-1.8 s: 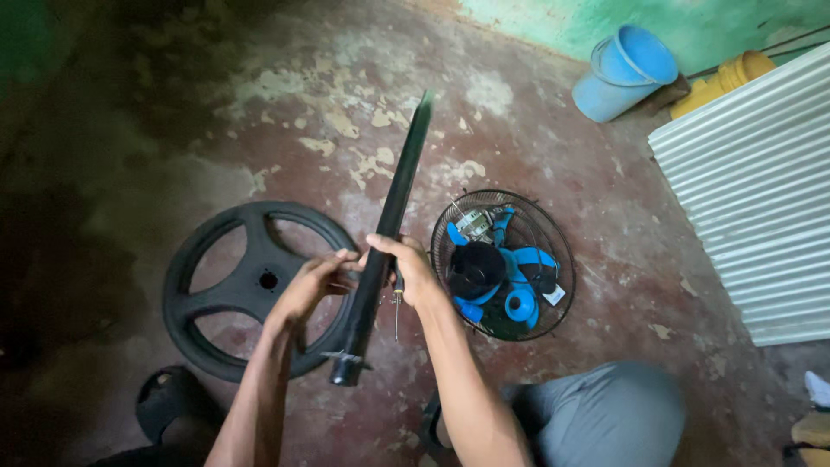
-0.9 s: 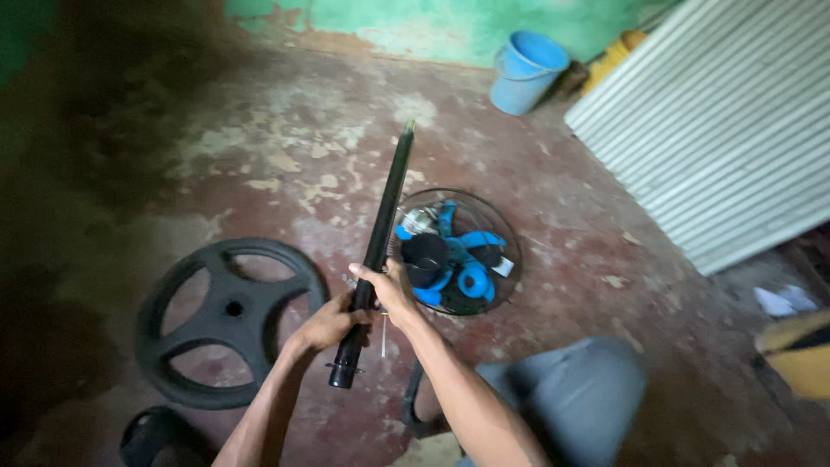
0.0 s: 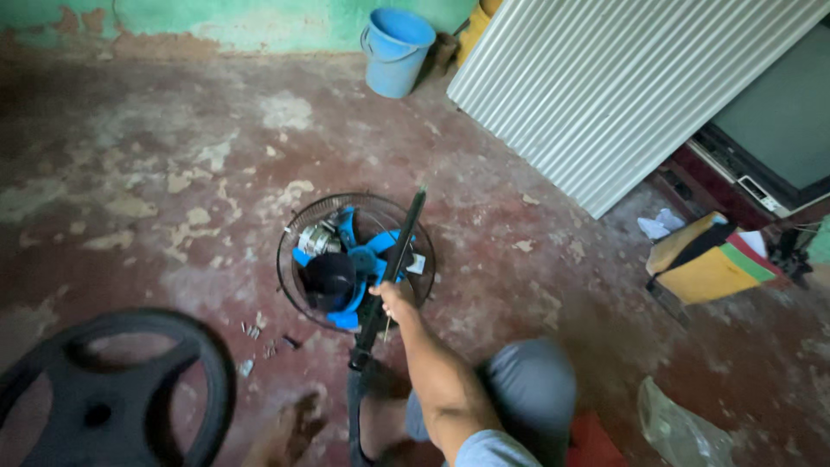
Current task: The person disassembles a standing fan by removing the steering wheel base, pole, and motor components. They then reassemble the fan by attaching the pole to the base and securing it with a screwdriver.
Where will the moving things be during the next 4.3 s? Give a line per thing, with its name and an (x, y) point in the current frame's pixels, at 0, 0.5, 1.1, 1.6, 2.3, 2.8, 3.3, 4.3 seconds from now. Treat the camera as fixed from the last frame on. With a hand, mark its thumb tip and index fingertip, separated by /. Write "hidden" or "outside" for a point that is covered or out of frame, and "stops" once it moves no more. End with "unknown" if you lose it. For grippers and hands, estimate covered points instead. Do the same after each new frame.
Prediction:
black fan pole: (389, 276) (376, 252) (354, 255) stops
black and yellow screwdriver: (388, 322) (381, 315) (374, 307) (275, 323) (188, 415) (299, 347) (330, 339) hidden
left hand: (324, 411)/(311, 379) (297, 413)/(286, 394) (266, 410)/(264, 410) (249, 360)/(247, 356) (138, 390)/(161, 389) (195, 416)/(201, 427) (213, 426)/(224, 427) (201, 448)/(214, 452)
right hand: (369, 288)/(382, 293) (367, 278)/(384, 280) (373, 261)/(377, 256) (280, 286)/(278, 286) (183, 408)/(189, 423) (284, 348)/(285, 338) (326, 314)/(328, 315) (332, 273)/(338, 265)

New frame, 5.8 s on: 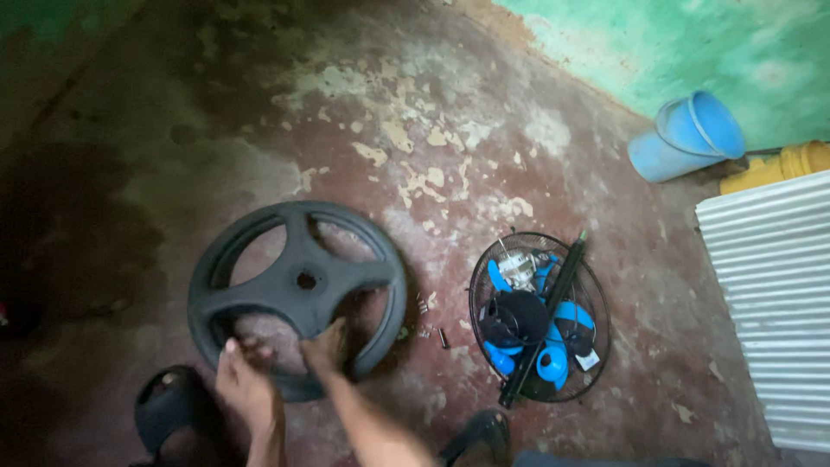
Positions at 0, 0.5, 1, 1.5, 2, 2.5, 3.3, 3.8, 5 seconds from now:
round four-spoke fan base: (306, 282) (363, 279) (431, 333) (442, 358) (437, 383) (448, 375) (444, 379) (439, 344) (412, 330)
left hand: (232, 345)/(255, 345) (246, 329)/(196, 323) (347, 325)/(336, 304) (404, 351)/(400, 330) (388, 338)/(381, 326) (396, 346)/(399, 332) (390, 341)/(390, 332) (410, 339)/(402, 328) (376, 342)/(328, 293)
right hand: (301, 347)/(345, 318) (355, 348)/(382, 326) (452, 396)/(392, 376) (464, 426)/(398, 410) (467, 451)/(398, 435) (472, 449)/(398, 425) (469, 448)/(393, 434) (457, 402)/(412, 383) (396, 393)/(431, 348)

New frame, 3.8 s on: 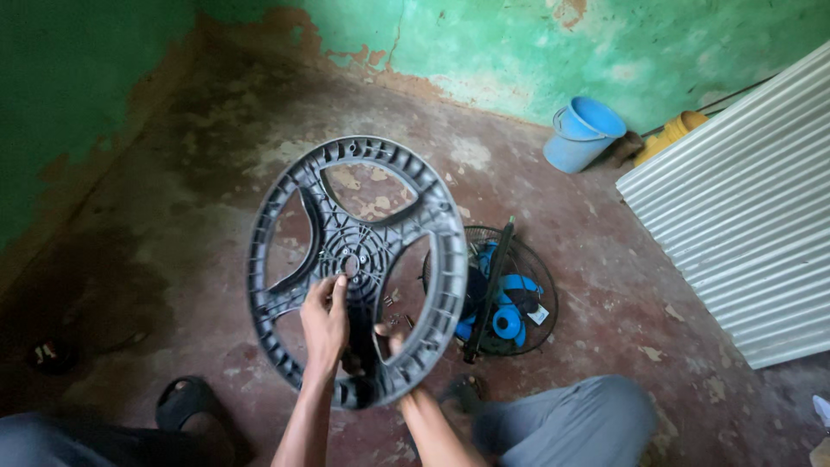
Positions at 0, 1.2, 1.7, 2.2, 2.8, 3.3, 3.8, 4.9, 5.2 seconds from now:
round four-spoke fan base: (350, 266) (349, 284) (316, 318) (302, 329) (291, 320) (273, 294) (281, 309) stops
left hand: (342, 281)/(341, 282) (331, 307)/(287, 275) (319, 321)/(263, 313) (300, 331)/(255, 328) (288, 322)/(244, 315) (270, 296)/(236, 284) (275, 317)/(247, 317) (346, 315)/(366, 302) (445, 324)/(436, 286)
right hand: (390, 325)/(356, 320) (360, 352)/(385, 314) (367, 367)/(375, 331) (354, 344)/(368, 302) (368, 334)/(400, 314) (351, 316)/(357, 311) (349, 324)/(364, 296) (361, 314)/(360, 307) (417, 309)/(406, 292)

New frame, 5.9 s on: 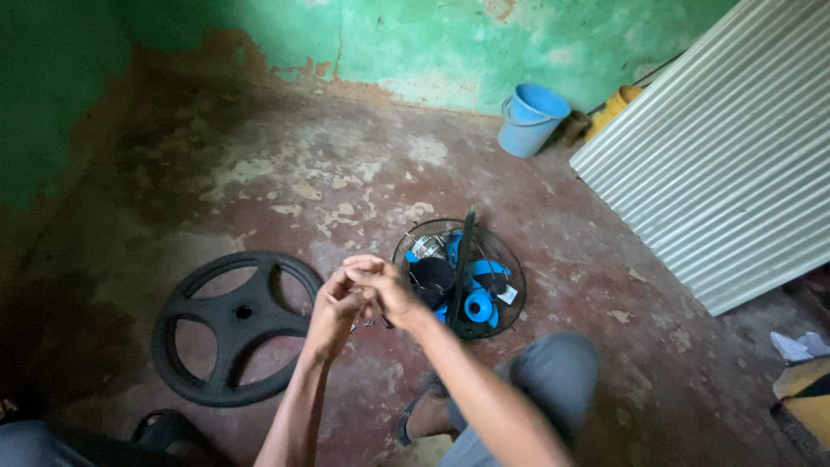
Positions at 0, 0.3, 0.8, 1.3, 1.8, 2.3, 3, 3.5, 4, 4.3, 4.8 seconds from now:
black fan pole: (462, 276) (462, 276) (462, 276) (462, 276) (462, 276) (454, 286) (467, 224) (353, 179) (313, 262) (305, 276) (297, 284)
left hand: (369, 291)/(370, 265) (391, 285)/(400, 287) (381, 302)/(384, 290) (383, 290)/(373, 270) (344, 251)/(337, 244) (326, 296)/(322, 290) (341, 283)/(337, 274) (316, 239)/(297, 213) (193, 247)/(231, 242) (193, 247)/(227, 241) (185, 238)/(255, 246)
right hand: (356, 269)/(347, 265) (374, 282)/(354, 299) (353, 294)/(344, 310) (404, 279)/(397, 277) (445, 297)/(450, 300) (435, 328)/(452, 326) (457, 282)/(456, 281) (416, 259)/(427, 247) (410, 277)/(413, 256) (377, 326)/(381, 304) (347, 349)/(358, 333)

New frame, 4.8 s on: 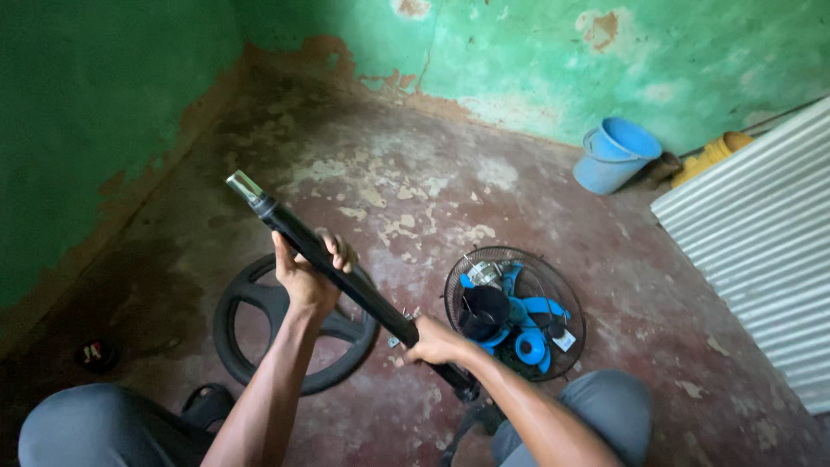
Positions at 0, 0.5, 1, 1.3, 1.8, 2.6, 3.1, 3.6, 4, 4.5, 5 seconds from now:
black fan pole: (359, 291) (375, 257) (382, 262) (394, 258) (392, 258) (391, 269) (388, 278) (364, 279) (390, 295) (509, 253) (509, 248)
left hand: (272, 234)/(331, 250) (313, 208)/(311, 199) (305, 212)/(313, 201) (291, 220)/(305, 194) (291, 222)/(301, 198) (292, 240)/(299, 219) (257, 242)/(279, 227) (268, 226)/(282, 222) (381, 245)/(372, 235) (380, 289)/(371, 281) (332, 382)/(326, 362)
right hand: (400, 365)/(412, 350) (423, 332)/(426, 319) (435, 318)/(440, 300) (453, 294)/(452, 274) (450, 288)/(456, 272) (450, 288)/(452, 270) (441, 299)/(437, 279) (417, 327)/(424, 310) (393, 335)/(404, 315) (487, 255)/(501, 253) (493, 254)/(508, 250)

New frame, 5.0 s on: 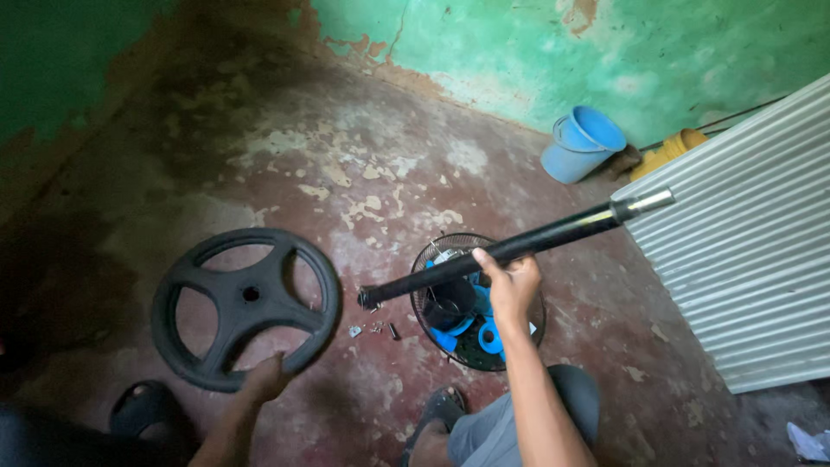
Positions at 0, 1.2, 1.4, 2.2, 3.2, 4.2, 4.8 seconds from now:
black fan pole: (499, 252) (470, 212) (471, 212) (447, 216) (403, 253) (265, 322) (255, 318)
left hand: (293, 371)/(287, 349) (267, 416)/(261, 388) (274, 416)/(267, 390) (330, 399)/(318, 390) (314, 337)/(316, 322) (268, 338)/(243, 357) (260, 337)/(238, 361)
right hand: (479, 253)/(495, 251) (443, 226)/(460, 214) (443, 226)/(460, 216) (421, 229)/(433, 223) (410, 247)/(408, 237) (482, 306)/(495, 290) (445, 312)/(454, 293)

